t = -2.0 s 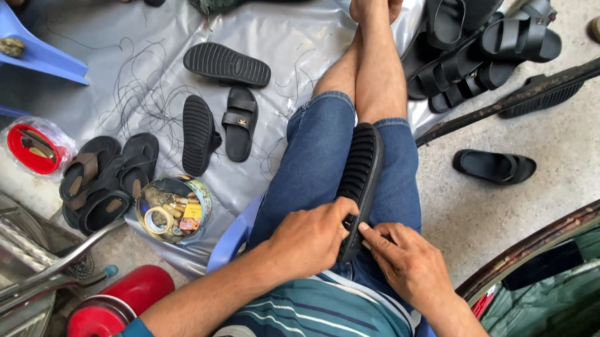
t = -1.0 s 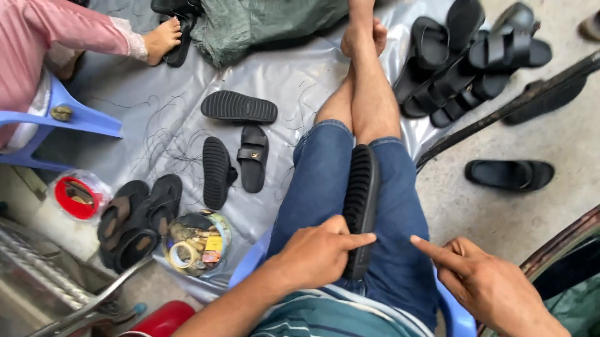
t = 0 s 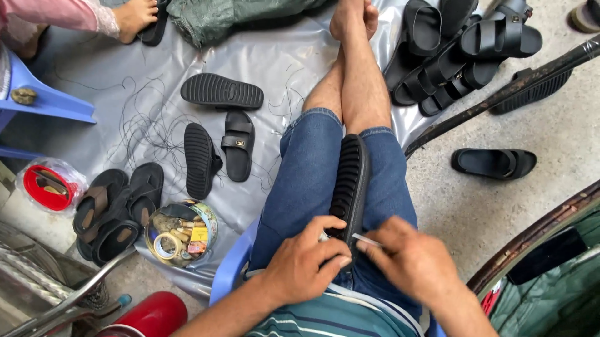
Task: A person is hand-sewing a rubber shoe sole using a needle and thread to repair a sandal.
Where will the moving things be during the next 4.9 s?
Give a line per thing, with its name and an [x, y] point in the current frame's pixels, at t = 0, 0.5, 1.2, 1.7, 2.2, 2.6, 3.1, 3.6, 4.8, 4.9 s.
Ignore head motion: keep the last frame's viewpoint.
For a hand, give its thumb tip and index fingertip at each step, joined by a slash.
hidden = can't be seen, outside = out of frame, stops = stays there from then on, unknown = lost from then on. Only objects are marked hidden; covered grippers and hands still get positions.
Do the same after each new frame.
black rubber sandal with ribbed sole: [349, 195] [348, 206] [347, 197] [364, 200] hidden hidden hidden hidden [355, 202] [356, 203]
sewing awl: [369, 242] [374, 240] [381, 237] [254, 236] [179, 236] [139, 235] [145, 238] hidden [400, 273] [381, 273]
left hand: [344, 258]/[345, 255] [327, 251]/[334, 229] [334, 259]/[331, 217] [258, 220]/[257, 216] [213, 230]/[214, 214] [146, 240]/[149, 240] [155, 234]/[157, 232] [166, 242]/[164, 241] [347, 299]/[342, 270] [347, 301]/[343, 271]
right hand: [364, 247]/[368, 244] [519, 217]/[522, 193] [358, 231]/[354, 224] [408, 224]/[411, 195] [278, 229]/[269, 188] [316, 234]/[307, 217] [301, 241]/[297, 228] [215, 247]/[208, 238] [402, 298]/[386, 268] [394, 295]/[375, 266]

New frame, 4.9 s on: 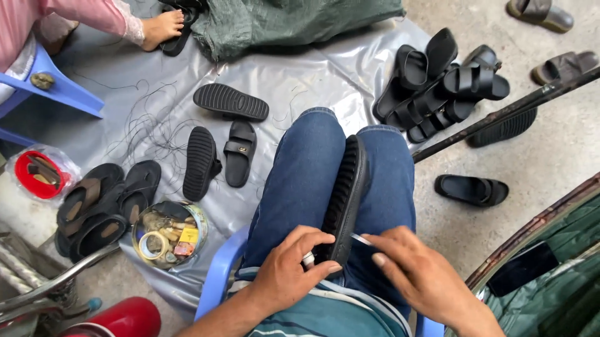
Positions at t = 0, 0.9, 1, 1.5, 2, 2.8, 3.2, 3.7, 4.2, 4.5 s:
black rubber sandal with ribbed sole: [345, 199] [351, 200] [351, 199] [352, 199] [352, 201] [359, 202] [359, 205] [360, 202] [356, 207] [357, 206]
sewing awl: [368, 242] [356, 244] [356, 242] [355, 240] [356, 243] [353, 242] [355, 244] [352, 241] stops
thin black sewing thread: hidden hidden hidden hidden hidden hidden hidden hidden [318, 240] [331, 242]
left hand: [337, 267]/[334, 240] [336, 265]/[334, 239] [336, 265]/[334, 239] [334, 264]/[333, 240] [335, 263]/[332, 239] [331, 255]/[332, 240] [333, 255]/[332, 240] [333, 257]/[334, 241] [304, 247]/[310, 247] [323, 234]/[329, 222]
right hand: [380, 260]/[363, 237] [375, 259]/[352, 237] [375, 258]/[350, 237] [374, 256]/[349, 234] [375, 262]/[350, 235] [366, 254]/[348, 236] [371, 262]/[350, 234] [362, 249]/[349, 236] [364, 255]/[352, 236] [362, 256]/[351, 236]

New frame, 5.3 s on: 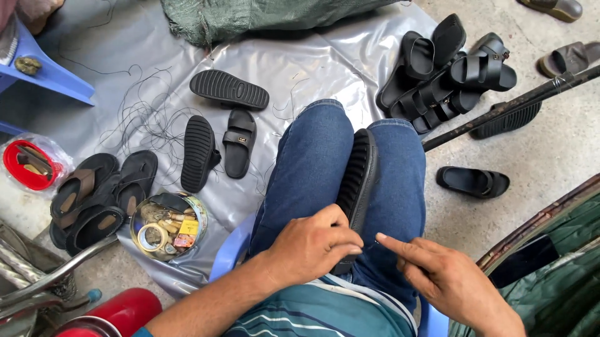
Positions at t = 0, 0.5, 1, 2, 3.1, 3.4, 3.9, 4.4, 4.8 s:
sewing awl: [385, 245] [398, 256] [395, 252] [390, 243] [365, 236] [367, 238] [363, 235] stops
thin black sewing thread: [369, 246] [363, 241] hidden hidden hidden hidden hidden [333, 237] [356, 234]
left hand: [357, 251]/[361, 245] [355, 237]/[353, 241] [337, 266]/[339, 266] [322, 243]/[348, 225] [345, 250]/[344, 231] [346, 252]/[345, 234] [345, 250]/[344, 235] [318, 243]/[324, 242] [333, 232]/[347, 217]
right hand: [403, 267]/[378, 235] [370, 251]/[364, 252] [456, 232]/[451, 230] [368, 237]/[364, 232] [386, 252]/[360, 228] [380, 257]/[362, 231] [375, 242]/[359, 230] [376, 247]/[367, 228] [371, 248]/[363, 226]

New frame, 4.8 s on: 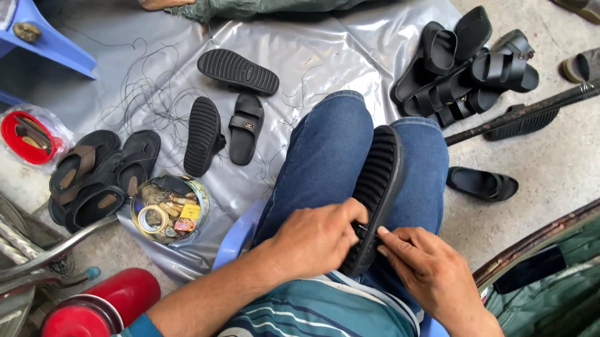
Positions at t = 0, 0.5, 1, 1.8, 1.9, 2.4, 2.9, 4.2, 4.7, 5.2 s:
black rubber sandal with ribbed sole: [375, 198] [377, 196] [375, 199] [370, 204] [371, 200] [369, 204] [372, 201] [371, 196] [371, 209] [377, 208]
sewing awl: [378, 235] [413, 238] [388, 241] [396, 244] [395, 236] [403, 252] [383, 234] [379, 229] [381, 242] [382, 241]
thin black sewing thread: [371, 237] [398, 236] [373, 240] hidden hidden hidden hidden hidden [337, 241] [363, 239]
left hand: [346, 233]/[361, 219] [383, 254]/[388, 227] [361, 253]/[366, 248] [334, 249]/[344, 246] [335, 285]/[351, 297] [338, 239]/[363, 224] [358, 248]/[362, 223] [365, 247]/[371, 233] [315, 246]/[318, 246] [351, 246]/[363, 228]
right hand: [384, 252]/[377, 228] [434, 265]/[409, 228] [383, 248]/[383, 242] [381, 241]/[383, 238] [379, 234]/[380, 232] [381, 244]/[381, 245] [403, 252]/[378, 228] [388, 235]/[384, 229] [387, 258]/[384, 238] [386, 260]/[382, 237]

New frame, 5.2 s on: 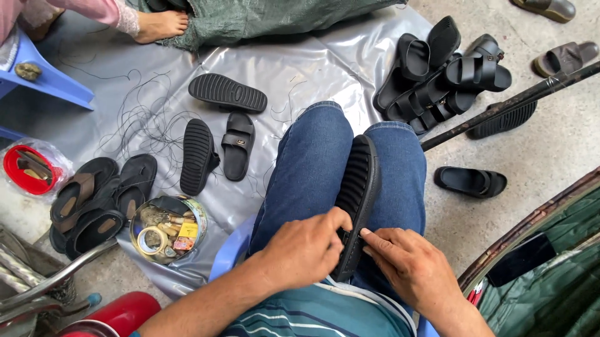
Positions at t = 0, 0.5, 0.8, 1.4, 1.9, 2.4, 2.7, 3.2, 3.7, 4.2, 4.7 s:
sewing awl: [364, 237] [395, 242] [400, 255] [534, 206] [387, 247] [388, 249] [381, 242] [369, 236] [366, 235] stops
thin black sewing thread: [345, 235] [378, 243] [368, 239] [437, 222] hidden hidden hidden hidden hidden hidden [335, 241]
left hand: [334, 243]/[345, 226] [366, 257]/[372, 224] [361, 243]/[365, 241] [338, 261]/[347, 259] [332, 300]/[343, 307] [325, 246]/[347, 227] [275, 190]/[270, 189] [350, 252]/[347, 232] [348, 250]/[349, 234] [349, 249]/[348, 234] [321, 254]/[325, 256]
right hand: [369, 254]/[363, 232] [417, 267]/[389, 230] [377, 251]/[370, 245] [531, 213]/[536, 214] [369, 239]/[367, 233] [371, 245]/[367, 238] [397, 257]/[376, 232] [391, 250]/[365, 228] [380, 258]/[364, 228] [372, 237]/[363, 230] [374, 245]/[364, 230]

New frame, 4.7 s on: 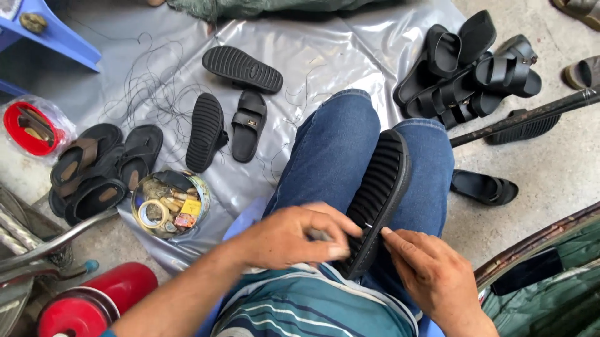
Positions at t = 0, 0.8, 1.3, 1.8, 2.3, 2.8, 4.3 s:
sewing awl: [382, 232] [425, 242] [413, 244] [414, 241] [414, 238] [416, 248] [391, 230]
thin black sewing thread: [356, 239] [402, 239] [389, 232] hidden hidden hidden hidden
left hand: [341, 251]/[344, 253] [380, 252]/[394, 221] [372, 244]/[375, 241] [355, 247]/[365, 239] [355, 296]/[364, 309] [346, 228]/[362, 217] [370, 241]/[372, 227]
right hand: [393, 246]/[385, 230] [443, 273]/[421, 232] [393, 246]/[398, 256] [517, 227]/[546, 210] [392, 231]/[390, 225] [395, 246]/[390, 229] [404, 240]/[388, 224]

